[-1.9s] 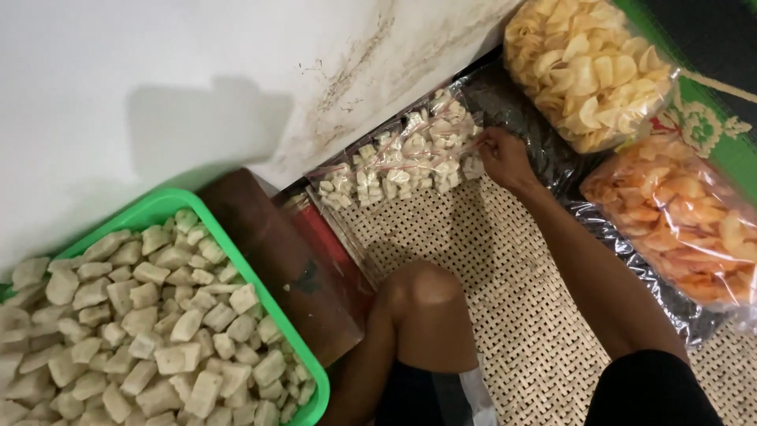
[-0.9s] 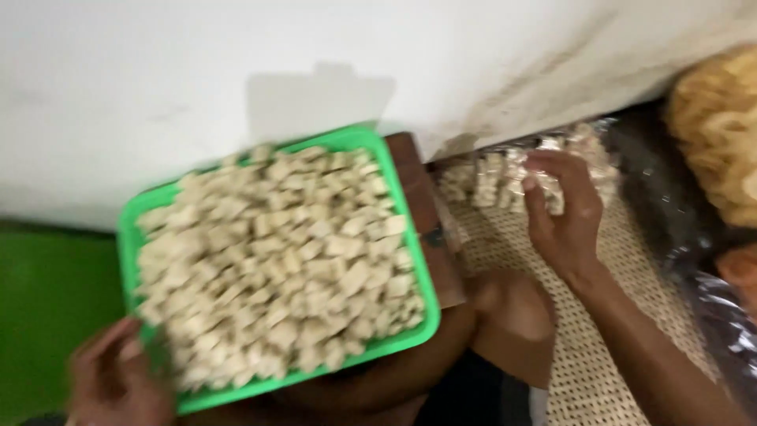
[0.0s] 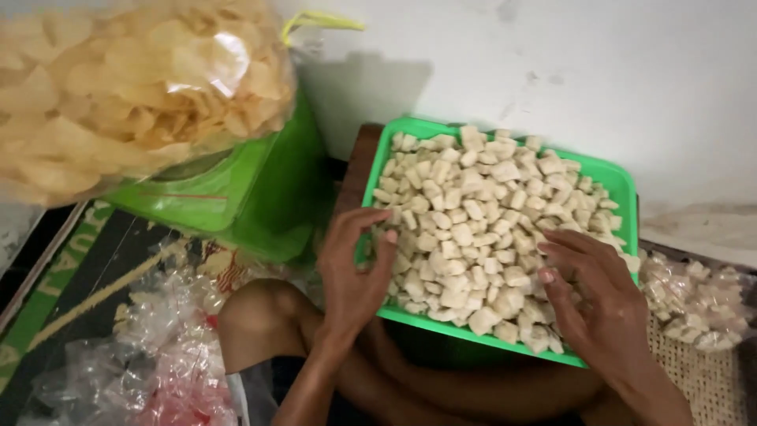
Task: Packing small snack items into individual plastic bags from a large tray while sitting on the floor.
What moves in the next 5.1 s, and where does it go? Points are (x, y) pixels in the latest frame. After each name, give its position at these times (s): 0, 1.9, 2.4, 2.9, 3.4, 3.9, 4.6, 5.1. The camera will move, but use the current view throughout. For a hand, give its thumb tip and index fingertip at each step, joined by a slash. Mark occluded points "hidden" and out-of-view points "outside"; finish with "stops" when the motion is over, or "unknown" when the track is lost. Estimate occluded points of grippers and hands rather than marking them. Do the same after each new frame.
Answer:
small clear zip bag with red seal: hidden hidden hidden (211, 298) (193, 301) (194, 320) (397, 264) (486, 256)
left hand: (389, 232)/(391, 216) (5, 335)/(37, 319) unknown
right hand: (547, 273)/(543, 252) (217, 302)/(222, 298) (269, 296)/(275, 284) (205, 284)/(212, 283) (192, 287)/(194, 283) (194, 296)/(197, 287) (439, 265)/(435, 250) (503, 252)/(504, 253)

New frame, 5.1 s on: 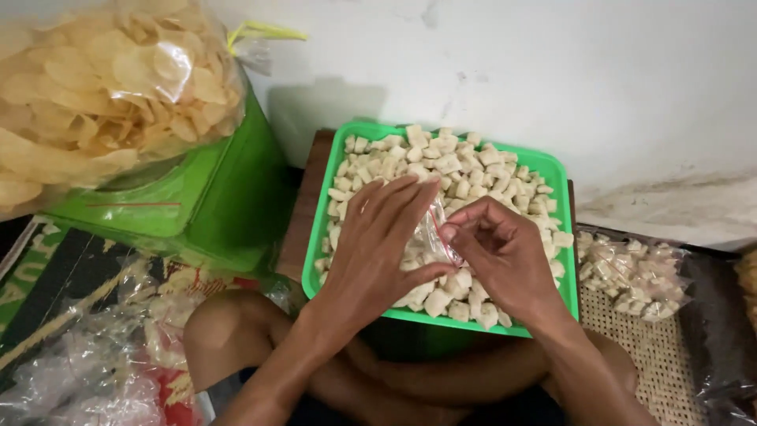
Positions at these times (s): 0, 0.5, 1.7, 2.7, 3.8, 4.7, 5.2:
small clear zip bag with red seal: (428, 234) (434, 225) (423, 226) (375, 193) (413, 202) (427, 177) (417, 182)
left hand: (458, 268)/(436, 186) (451, 246)/(439, 174) (437, 223)/(436, 173) (390, 203)/(384, 156) (434, 206)/(425, 152) (454, 194)/(443, 144) (440, 194)/(434, 145)
right hand: (445, 230)/(447, 231) (461, 221)/(453, 211) (429, 256)/(431, 212) (425, 191)/(421, 165) (427, 200)/(422, 175) (470, 183)/(470, 172) (455, 215)/(463, 199)

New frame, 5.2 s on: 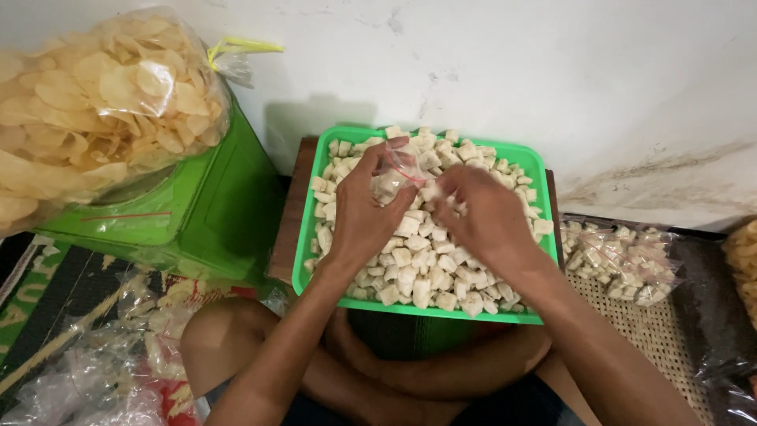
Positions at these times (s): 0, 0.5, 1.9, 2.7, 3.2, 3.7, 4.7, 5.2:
small clear zip bag with red seal: (396, 175) (417, 183) (429, 157) (421, 164) (431, 173) (436, 173) (443, 178) (445, 158)
pale snack cube: hidden hidden hidden (469, 123) (445, 168) (445, 166) hidden hidden
left hand: (419, 186)/(409, 140) (440, 186)/(431, 147) (454, 165)/(442, 131) (441, 181)/(427, 141) (462, 180)/(443, 142) (468, 181)/(445, 133) (439, 153)/(441, 158) (460, 168)/(445, 131)
right hand: (437, 206)/(444, 191) (434, 178)/(434, 170) (465, 149)/(454, 147) (471, 137)/(482, 117) (441, 182)/(439, 162) (442, 175)/(441, 157) (463, 178)/(456, 161) (477, 167)/(474, 172)

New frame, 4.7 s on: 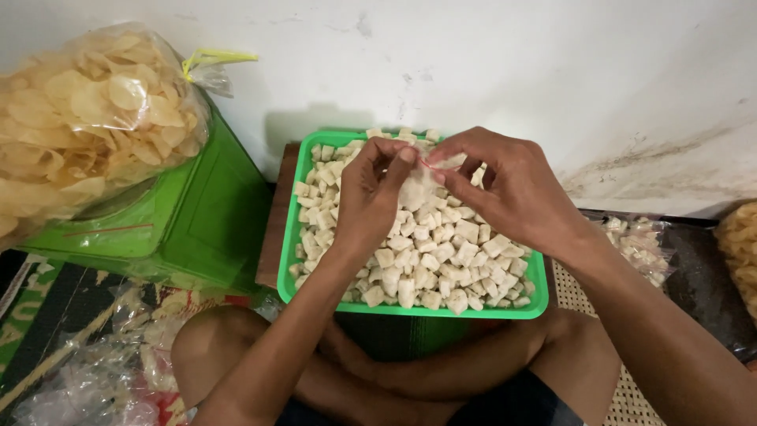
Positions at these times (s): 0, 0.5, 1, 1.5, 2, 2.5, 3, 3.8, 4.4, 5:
small clear zip bag with red seal: (416, 178) (419, 157) (387, 149) (378, 159) (404, 171) (413, 177) (404, 179) (403, 188) stops
pale snack cube: hidden hidden hidden (433, 140) (441, 134) (417, 166) hidden hidden hidden hidden
left hand: (411, 152)/(414, 158) (433, 166)/(417, 130) (415, 165)/(388, 139) (405, 176)/(377, 144) (414, 187)/(394, 157) (430, 192)/(413, 157) (438, 193)/(411, 151) (438, 197)/(409, 173) (432, 193)/(406, 180) (436, 193)/(412, 181)
right hand: (435, 176)/(428, 160) (451, 165)/(449, 169) (457, 140)/(453, 127) (439, 146)/(437, 133) (454, 133)/(450, 123) (429, 163)/(429, 156) (421, 169)/(404, 157) (422, 182)/(421, 177) (422, 184)/(428, 188) (431, 180)/(435, 181)

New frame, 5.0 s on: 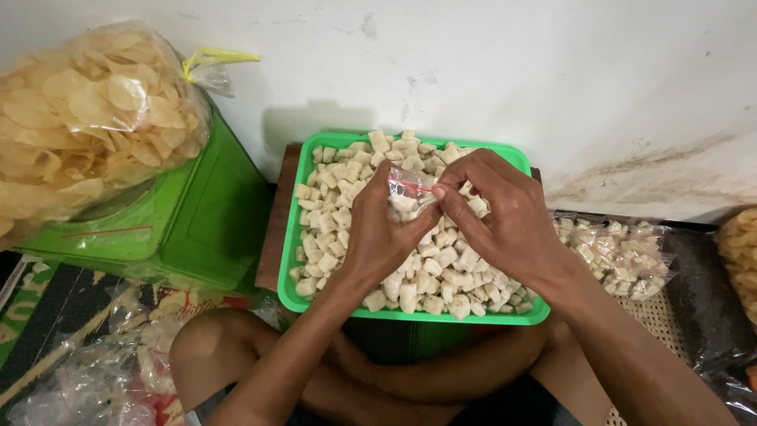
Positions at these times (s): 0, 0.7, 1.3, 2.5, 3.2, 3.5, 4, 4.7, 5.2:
small clear zip bag with red seal: (409, 194) (413, 197) (412, 198) (393, 208) (383, 210) (381, 196) (406, 179) (418, 180) (427, 197)
left hand: (443, 199)/(419, 187) (445, 209)/(417, 192) (448, 215)/(417, 179) (420, 225)/(402, 188) (405, 227)/(390, 188) (400, 209)/(394, 174) (421, 192)/(414, 155) (443, 193)/(431, 152) (413, 209)/(398, 185)
right hand: (440, 187)/(442, 188) (436, 200)/(443, 200) (428, 202)/(438, 201) (405, 213)/(413, 213) (441, 193)/(435, 180) (458, 169)/(458, 163) (439, 175)/(440, 162) (431, 188)/(429, 173) (453, 175)/(451, 172)

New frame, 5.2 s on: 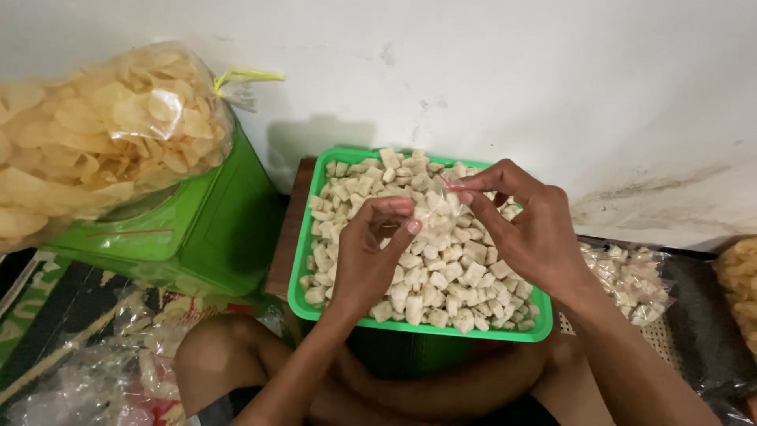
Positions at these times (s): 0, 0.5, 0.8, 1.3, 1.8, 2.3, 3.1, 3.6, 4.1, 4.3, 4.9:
small clear zip bag with red seal: (435, 213) (427, 215) (441, 209) (434, 225) (398, 209) (428, 221) (423, 226) (413, 264) (430, 269) (434, 255) (421, 252)
oblong pale snack piece: hidden hidden hidden hidden (460, 234) (457, 203) (434, 215) (433, 248) (441, 261) hidden hidden
left hand: (421, 224)/(408, 200) (400, 228)/(393, 219) (415, 228)/(398, 202) (465, 249)/(430, 196) (420, 213)/(407, 189) (449, 230)/(434, 206) (452, 238)/(438, 212) (440, 279)/(426, 244) (460, 287)/(446, 246) (460, 263)/(449, 225) (443, 273)/(423, 228)
right hand: (461, 193)/(460, 190) (463, 198)/(462, 193) (476, 195)/(471, 194) (458, 220)/(453, 212) (462, 242)/(464, 236) (475, 202)/(464, 191) (453, 217)/(453, 210) (458, 249)/(458, 246) (462, 266)/(458, 259) (448, 267)/(444, 243) (453, 246)/(447, 236)

